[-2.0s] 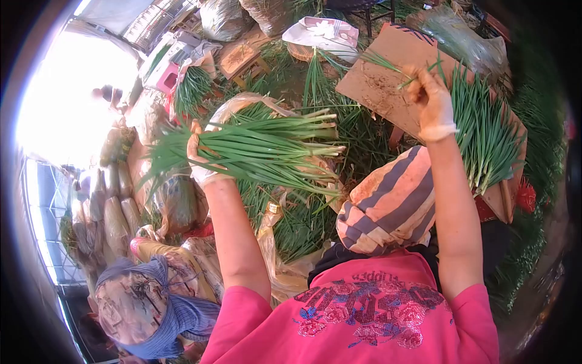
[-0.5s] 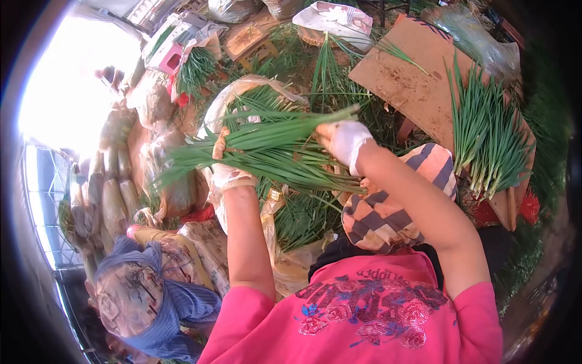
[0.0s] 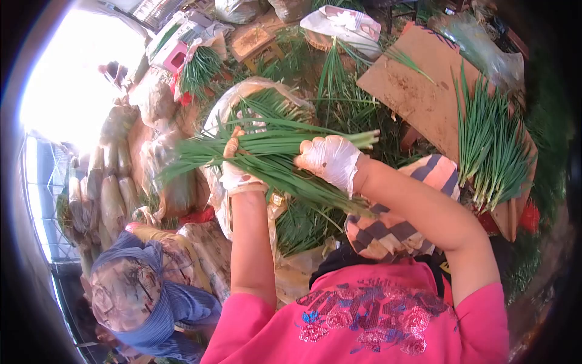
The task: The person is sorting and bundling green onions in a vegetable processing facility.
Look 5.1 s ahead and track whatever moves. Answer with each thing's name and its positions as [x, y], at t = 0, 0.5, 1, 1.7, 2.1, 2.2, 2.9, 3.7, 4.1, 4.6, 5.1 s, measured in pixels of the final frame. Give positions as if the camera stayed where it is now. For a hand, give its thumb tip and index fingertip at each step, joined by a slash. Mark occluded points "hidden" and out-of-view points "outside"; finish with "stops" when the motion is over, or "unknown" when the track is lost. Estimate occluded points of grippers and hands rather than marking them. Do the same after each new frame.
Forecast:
bunch of green onions: [268, 157] [259, 158] [278, 159] [271, 156] [253, 165] [245, 164] [228, 131] [256, 25] outside outside outside
left hand: [234, 140]/[236, 129] [218, 146]/[223, 139] [235, 149]/[242, 137] [236, 139]/[237, 128] [214, 159]/[214, 151] [203, 161]/[203, 153] [164, 130]/[166, 115] unknown
right hand: [310, 163]/[296, 159] [348, 135]/[353, 148] [319, 151]/[301, 132] [310, 118]/[304, 118] [418, 81]/[401, 64] [380, 109]/[370, 90] [342, 173]/[342, 139] [400, 69]/[393, 70] [361, 66]/[332, 75] [394, 168]/[395, 154] [330, 129]/[331, 126]

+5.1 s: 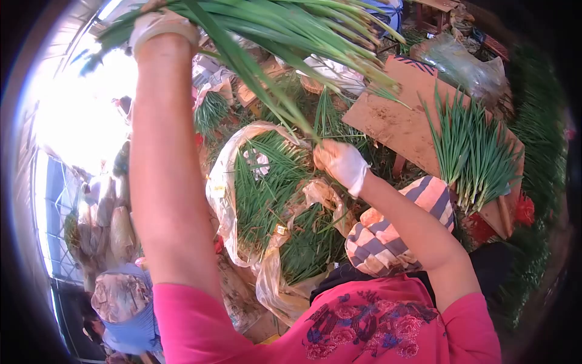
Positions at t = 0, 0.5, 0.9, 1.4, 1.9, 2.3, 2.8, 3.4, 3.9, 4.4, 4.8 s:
bunch of green onions: [250, 27] [242, 37] [280, 36] [310, 36] [249, 42] [395, 42] [492, 158] [501, 181] [500, 195] [505, 186] [500, 188]
left hand: [175, 20]/[172, 14] [176, 14]/[186, 9] [241, 1]/outside [280, 3]/outside [219, 6]/[221, 6] [413, 7]/[403, 8] [443, 80]/[447, 76] [434, 162]/[438, 156] [432, 202]/[434, 197] [368, 195]/[369, 187] [418, 229]/[419, 223]
right hand: [317, 157]/[318, 155] [391, 239]/[386, 213] [441, 225]/[448, 171] [369, 176]/[360, 167] [399, 198]/[394, 143] [375, 102]/[409, 34] [522, 139]/[510, 122] [530, 171]/[520, 150] [531, 182]/[521, 164] [536, 178]/[533, 152] [531, 180]/[527, 156]

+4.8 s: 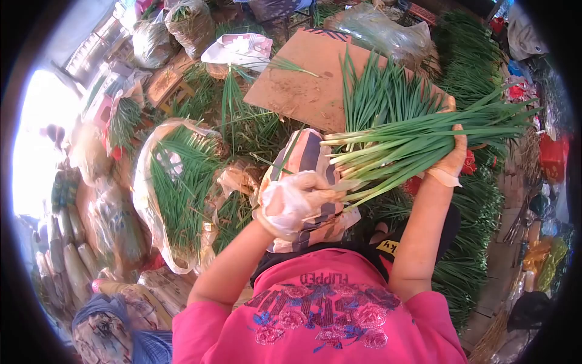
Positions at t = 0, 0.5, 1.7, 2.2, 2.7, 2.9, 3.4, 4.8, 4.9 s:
bunch of green onions: [423, 141] [475, 171] [398, 94] [386, 80] hidden hidden hidden hidden hidden
left hand: [327, 199]/[328, 193] [262, 150]/[268, 120] [395, 118]/[388, 75] [385, 122]/[383, 82] [364, 108]/[358, 83] [364, 107]/[358, 82] [361, 104]/[357, 83] [361, 106]/[345, 75] [358, 102]/[342, 75]
right hand: [462, 128]/[453, 103] [507, 164]/[501, 139] [411, 104]/[406, 103] [405, 64]/[408, 55] [456, 38]/[453, 41] [416, 56]/[412, 61] [402, 96]/[402, 100] [387, 81]/[388, 82] [398, 78]/[398, 80]

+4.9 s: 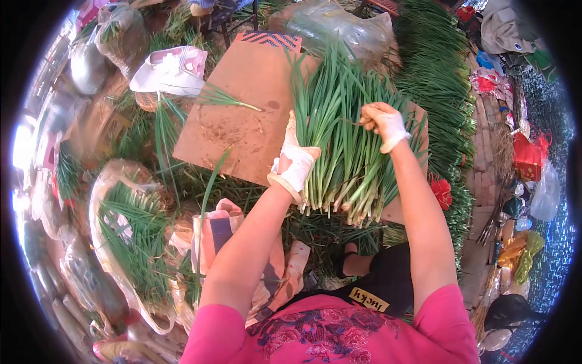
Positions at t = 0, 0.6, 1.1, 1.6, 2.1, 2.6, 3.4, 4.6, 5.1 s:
left hand: [314, 151]/[291, 111] [307, 144]/[293, 114] [304, 137]/[293, 110] [322, 158]/[308, 116] [354, 176]/[363, 143] [352, 194]/[359, 146] [336, 178]/[348, 138] [341, 172]/[358, 140] [368, 200]/[367, 169]
right hand: [366, 107]/[365, 108] [340, 134]/[341, 131] [330, 127]/[333, 126] [362, 174]/[362, 164] [390, 183]/[386, 183] [385, 180]/[387, 169] [394, 159]/[394, 157] [419, 181]/[416, 179] [476, 222]/[468, 215]

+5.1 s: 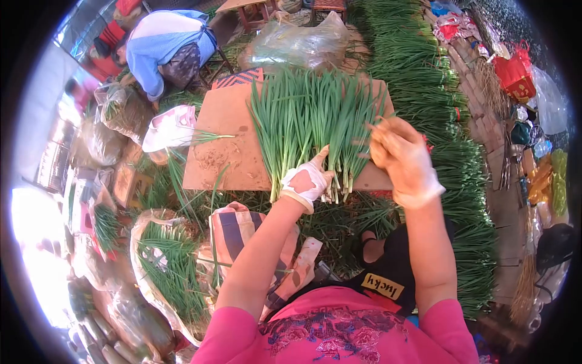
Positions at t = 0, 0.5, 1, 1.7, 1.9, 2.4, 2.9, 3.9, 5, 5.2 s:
single green onion: hidden hidden hidden [335, 200] [357, 218] [344, 166] hidden hidden hidden hidden
left hand: [330, 174]/[323, 149] [263, 193]/[266, 168] [229, 248]/[226, 227] [329, 193]/[337, 169] [327, 193]/[335, 168] [339, 208]/[338, 172] [346, 215]/[350, 182] [344, 222]/[350, 196] [310, 167]/[298, 170] [278, 153]/[261, 141]
right hand: [387, 135]/[376, 135] [302, 241]/[306, 231] [334, 255]/[332, 248] [342, 212]/[338, 212] [391, 262]/[385, 261] [377, 209]/[372, 195] [314, 133]/[315, 132] [317, 135]/[323, 134] [380, 203]/[379, 194] [372, 166]/[375, 158]

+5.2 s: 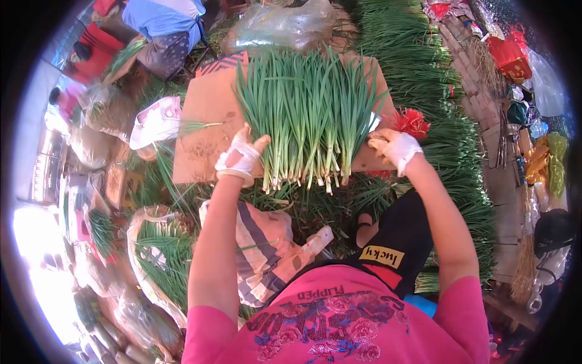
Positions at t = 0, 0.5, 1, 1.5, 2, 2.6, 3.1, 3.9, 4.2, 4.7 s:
large bundle of green onions: [307, 114] [295, 119] [291, 128] [293, 132] [300, 90] [312, 128] stops
left hand: [269, 138]/[250, 127] [263, 134]/[246, 124] [288, 118]/[266, 118] [293, 155]/[289, 134] [298, 117]/[292, 82] [307, 98]/[275, 85] [256, 135]/[237, 118] [319, 157]/[285, 116] [316, 155]/[285, 116] [318, 153]/[291, 117]
right hand: [369, 147]/[371, 137] [340, 124]/[350, 105] [286, 108]/[297, 117] [291, 144]/[295, 129] [282, 105]/[290, 76] [318, 86]/[332, 74] [375, 151]/[374, 139] [337, 174]/[349, 163] [342, 184]/[342, 185] [331, 190]/[333, 173]

